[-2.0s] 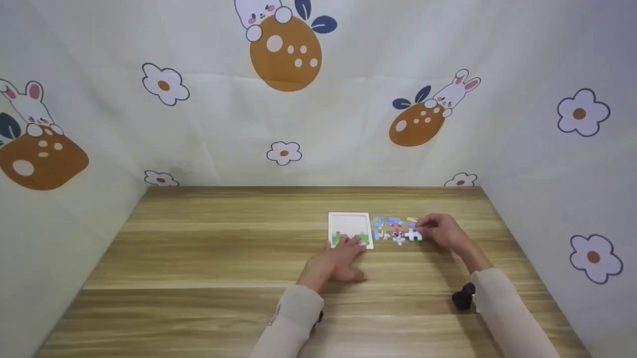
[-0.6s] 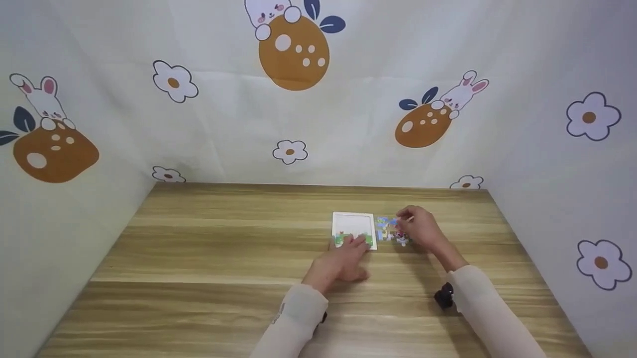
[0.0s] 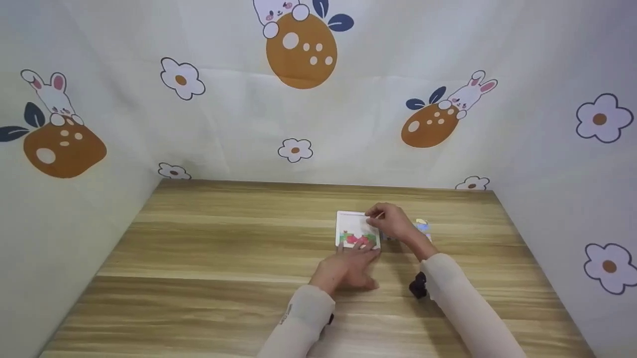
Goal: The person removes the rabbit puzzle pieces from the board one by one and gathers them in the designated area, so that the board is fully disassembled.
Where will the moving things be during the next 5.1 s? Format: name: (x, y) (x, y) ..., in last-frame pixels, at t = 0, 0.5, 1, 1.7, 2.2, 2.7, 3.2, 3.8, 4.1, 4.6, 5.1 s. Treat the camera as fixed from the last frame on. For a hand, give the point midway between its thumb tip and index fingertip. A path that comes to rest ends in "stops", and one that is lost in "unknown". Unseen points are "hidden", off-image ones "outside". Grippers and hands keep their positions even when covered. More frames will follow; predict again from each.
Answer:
green and red corner puzzle piece: (344, 238) (344, 238) (344, 238) (343, 238) (343, 234) (369, 232) (390, 249) stops
right hand: (364, 221) (350, 227) (345, 233) (344, 233) (342, 229) (367, 226) (387, 243) (389, 253) (388, 251) (377, 236) (372, 231)

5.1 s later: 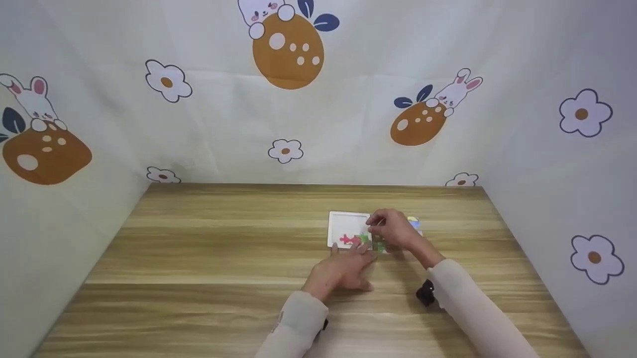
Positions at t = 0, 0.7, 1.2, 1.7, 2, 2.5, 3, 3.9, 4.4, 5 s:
red puzzle piece: (349, 240) (349, 240) (348, 241) (347, 240) (346, 236) (375, 223) (395, 240) (395, 250) stops
right hand: (364, 230) (349, 232) (349, 239) (349, 240) (349, 237) (376, 224) (399, 240) (399, 250) (399, 243) (373, 238)

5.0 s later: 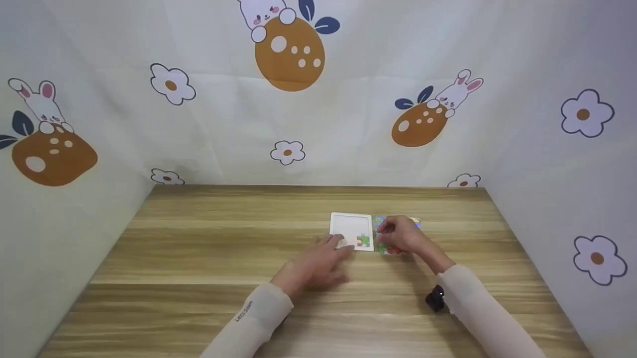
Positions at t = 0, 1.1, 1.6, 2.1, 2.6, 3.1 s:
green corner puzzle piece with orange spot: (363, 241) (364, 240) (362, 238) (365, 233) (387, 231) (413, 239)
left hand: (349, 264) (335, 265) stops
right hand: (375, 238) (360, 241) (360, 240) (365, 229) (388, 229) (411, 236)

